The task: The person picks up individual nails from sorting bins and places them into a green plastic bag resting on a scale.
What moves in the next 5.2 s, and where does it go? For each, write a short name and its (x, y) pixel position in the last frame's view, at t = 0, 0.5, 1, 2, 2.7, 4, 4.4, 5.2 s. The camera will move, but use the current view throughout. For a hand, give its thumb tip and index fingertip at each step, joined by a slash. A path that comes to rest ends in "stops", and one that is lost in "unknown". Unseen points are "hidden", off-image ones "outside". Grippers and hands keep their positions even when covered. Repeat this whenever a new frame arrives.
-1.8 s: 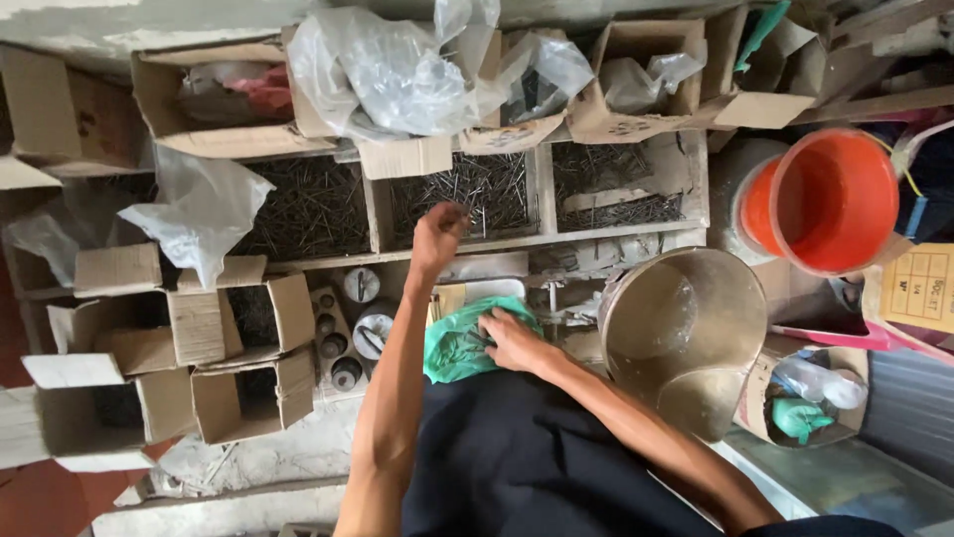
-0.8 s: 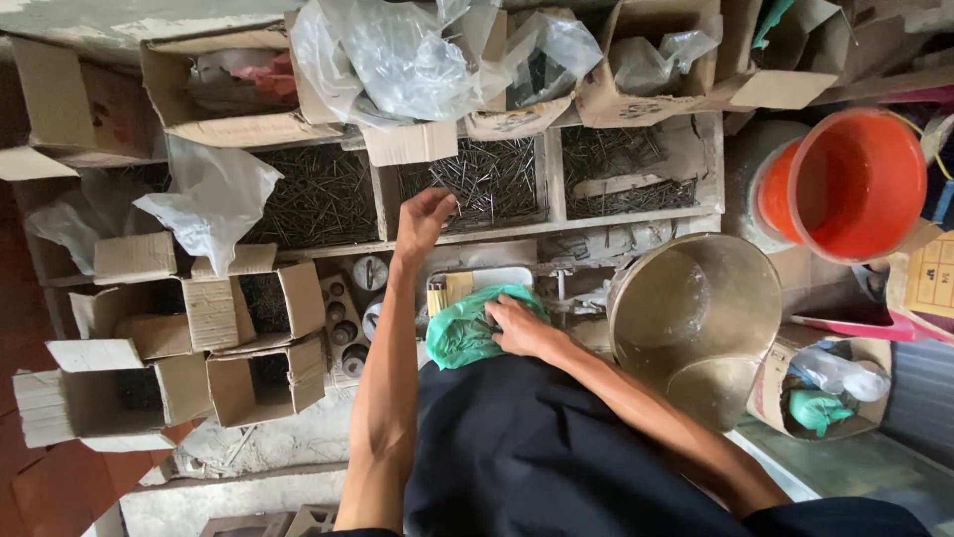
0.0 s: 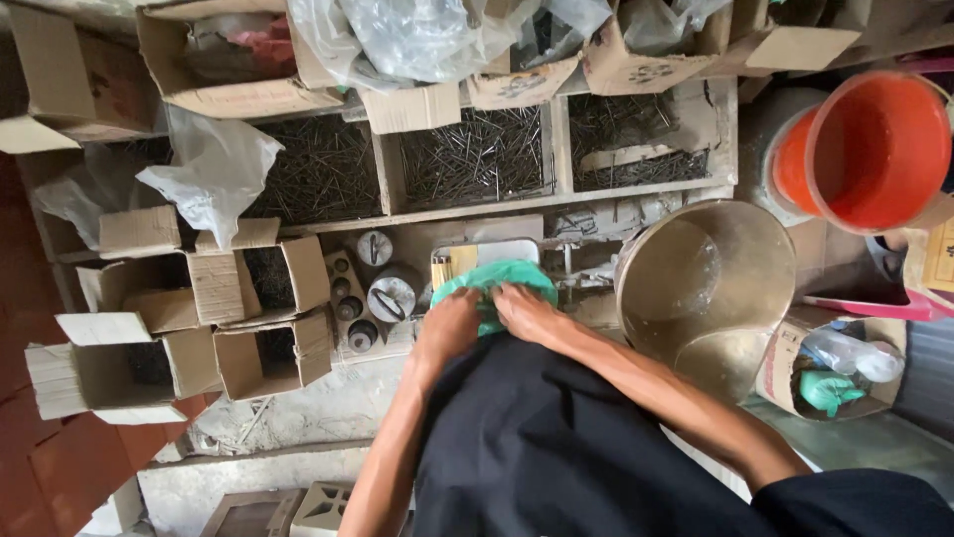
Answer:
small bunch of steel nails: hidden hidden hidden hidden hidden (426, 157) (447, 190) hidden
left hand: (475, 316)/(478, 303) (472, 315)/(473, 309) (478, 318)/(478, 308) (491, 313)/(492, 312) (485, 315)/(484, 310) (434, 159)/(434, 165) (446, 193)/(450, 187) (478, 311)/(477, 301)
right hand: (501, 316)/(492, 291) (506, 320)/(495, 300) (507, 296)/(505, 296) (514, 312)/(507, 298) (516, 303)/(509, 296) (512, 299)/(511, 299) (509, 295)/(510, 297) (501, 317)/(495, 303)

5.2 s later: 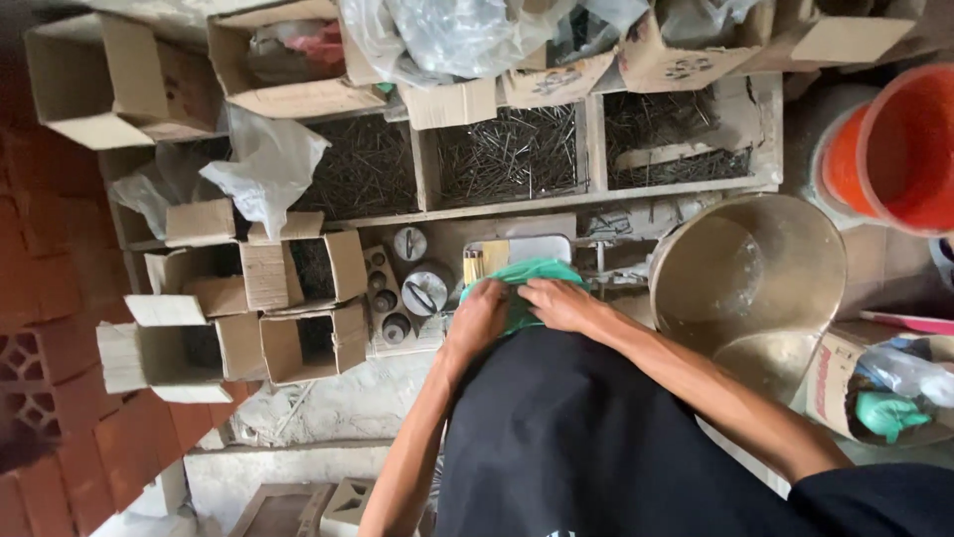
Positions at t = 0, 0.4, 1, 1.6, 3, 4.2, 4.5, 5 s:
left hand: (507, 305)/(506, 294) (494, 305)/(501, 284) (524, 305)/(528, 298) (521, 309)/(522, 305) (501, 259)/(501, 254) (505, 164)/(489, 123) (507, 167)/(490, 130) (494, 177)/(484, 133)
right hand: (530, 311)/(525, 296) (545, 305)/(528, 270) (547, 301)/(535, 291) (551, 314)/(539, 295) (533, 298)/(532, 291) (507, 177)/(519, 128) (510, 171)/(521, 133) (513, 169)/(523, 149)

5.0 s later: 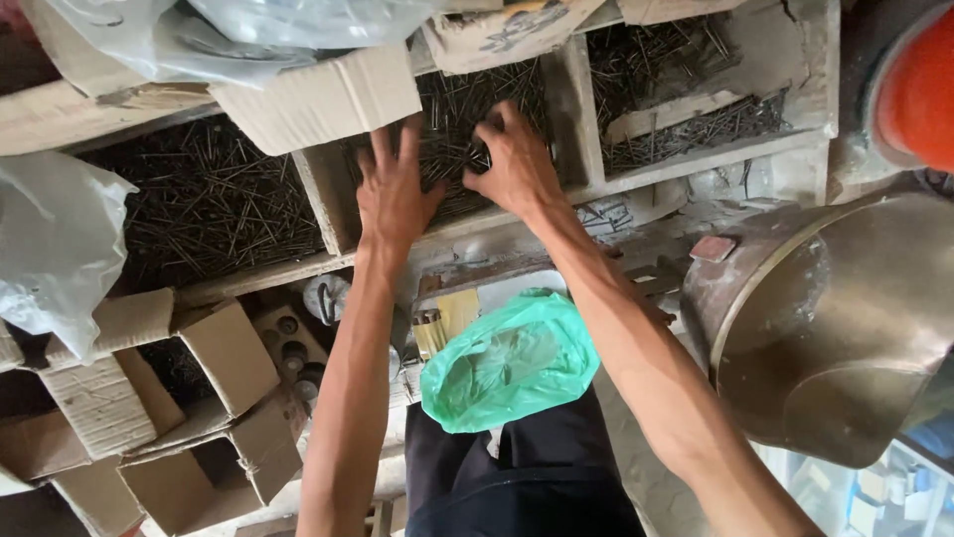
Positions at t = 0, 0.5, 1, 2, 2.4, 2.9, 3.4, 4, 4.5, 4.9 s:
handful of steel nails: hidden hidden hidden (471, 167) (471, 158) (493, 157) (504, 165) (522, 464) (522, 392) (535, 392)
handful of steel nails: hidden hidden hidden (426, 164) (416, 165) (390, 178) (398, 201) (390, 197) (441, 309) (486, 408)
left hand: (439, 189)/(411, 126) (442, 189)/(414, 128) (444, 187)/(429, 145) (435, 180)/(438, 163) (440, 202)/(433, 163) (392, 174)/(392, 168) (395, 191)/(393, 179) (388, 192)/(385, 178) (446, 356)/(443, 325) (516, 404)/(509, 380)
right hand: (467, 176)/(476, 143) (466, 181)/(464, 131) (469, 176)/(461, 133) (472, 173)/(461, 153) (484, 185)/(461, 159) (491, 145)/(484, 134) (501, 162)/(501, 143) (532, 431)/(529, 404) (531, 373)/(518, 343) (558, 370)/(533, 337)

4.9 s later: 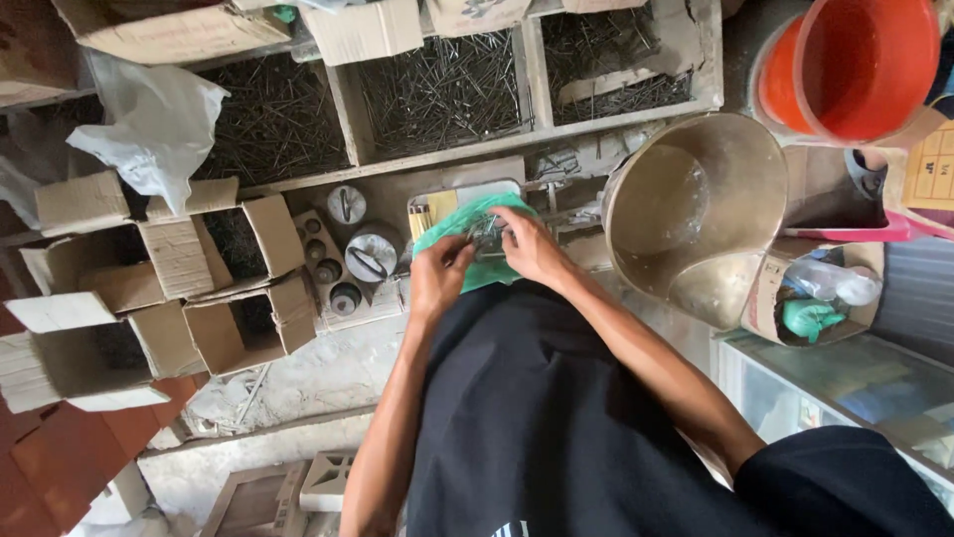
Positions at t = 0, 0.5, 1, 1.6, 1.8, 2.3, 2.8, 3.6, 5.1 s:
left hand: (473, 249)/(471, 238) (479, 250)/(477, 242) (465, 288)/(467, 293) (461, 272)/(459, 255) (448, 266)/(449, 255) (459, 276)/(452, 274) (458, 281)/(463, 280) (444, 261)/(445, 256) (459, 267)/(457, 256)
right hand: (504, 235)/(489, 211) (509, 248)/(494, 225) (524, 255)/(507, 229) (526, 276)/(531, 268) (506, 263)/(512, 262) (511, 245)/(510, 230) (510, 259)/(519, 254) (495, 259)/(493, 233) (507, 238)/(509, 246)

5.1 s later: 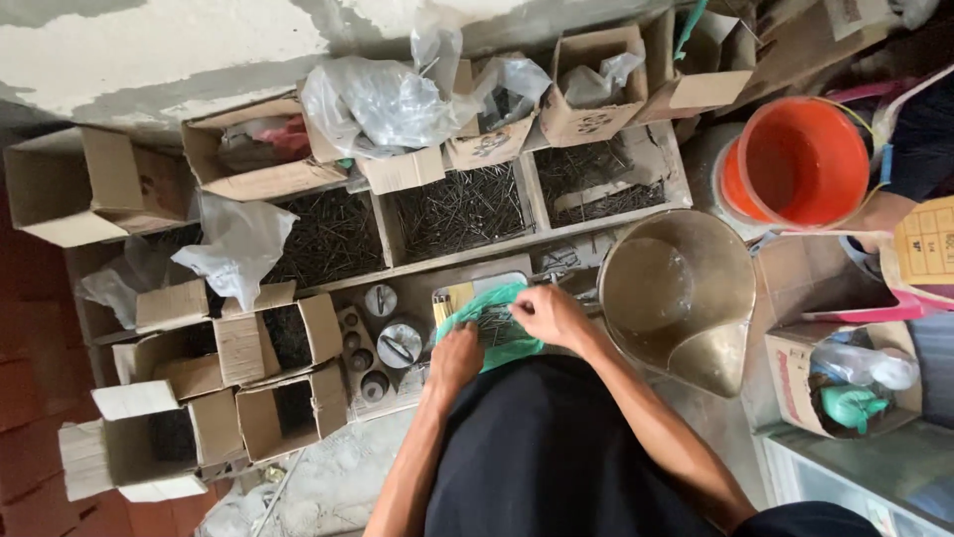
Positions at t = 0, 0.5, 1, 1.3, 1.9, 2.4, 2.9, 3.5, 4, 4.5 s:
left hand: (476, 346)/(474, 337) (481, 350)/(480, 342) (481, 330)/(474, 328) (479, 349)/(476, 336) (474, 368)/(469, 370) (483, 345)/(470, 350) (470, 339)/(472, 327) (466, 325)/(447, 320) (487, 376)/(472, 366) (484, 365)/(474, 357)
right hand: (514, 312)/(516, 320) (509, 335)/(502, 306) (507, 336)/(501, 316) (503, 329)/(506, 327) (509, 327)/(526, 333) (504, 306)/(522, 327) (511, 332)/(499, 316) (509, 325)/(508, 322) (481, 214)/(483, 218) (486, 277)/(500, 261)

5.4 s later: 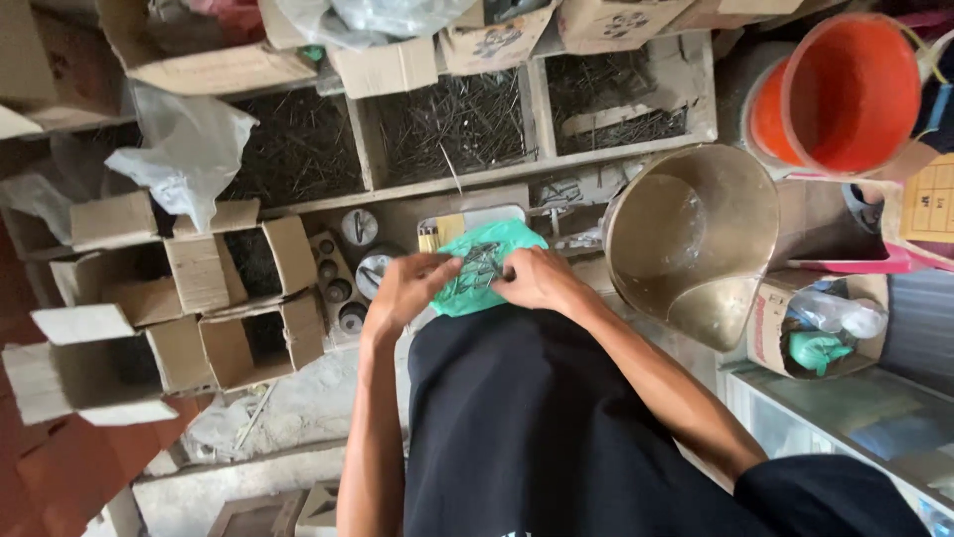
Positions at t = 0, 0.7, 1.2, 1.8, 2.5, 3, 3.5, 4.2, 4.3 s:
left hand: (469, 263)/(457, 261) (458, 288)/(450, 275) (460, 285)/(464, 279) (461, 280)/(456, 275) (455, 282)/(453, 268) (463, 288)/(451, 289) (437, 220)/(436, 230) (470, 294)/(469, 298) (458, 287)/(459, 292)
right hand: (496, 287)/(509, 291) (498, 286)/(499, 263) (498, 275)/(507, 277) (487, 272)/(495, 264) (483, 218)/(487, 227) (502, 282)/(498, 266) (506, 280)/(505, 270) (492, 287)/(496, 278) (491, 274)/(495, 266)

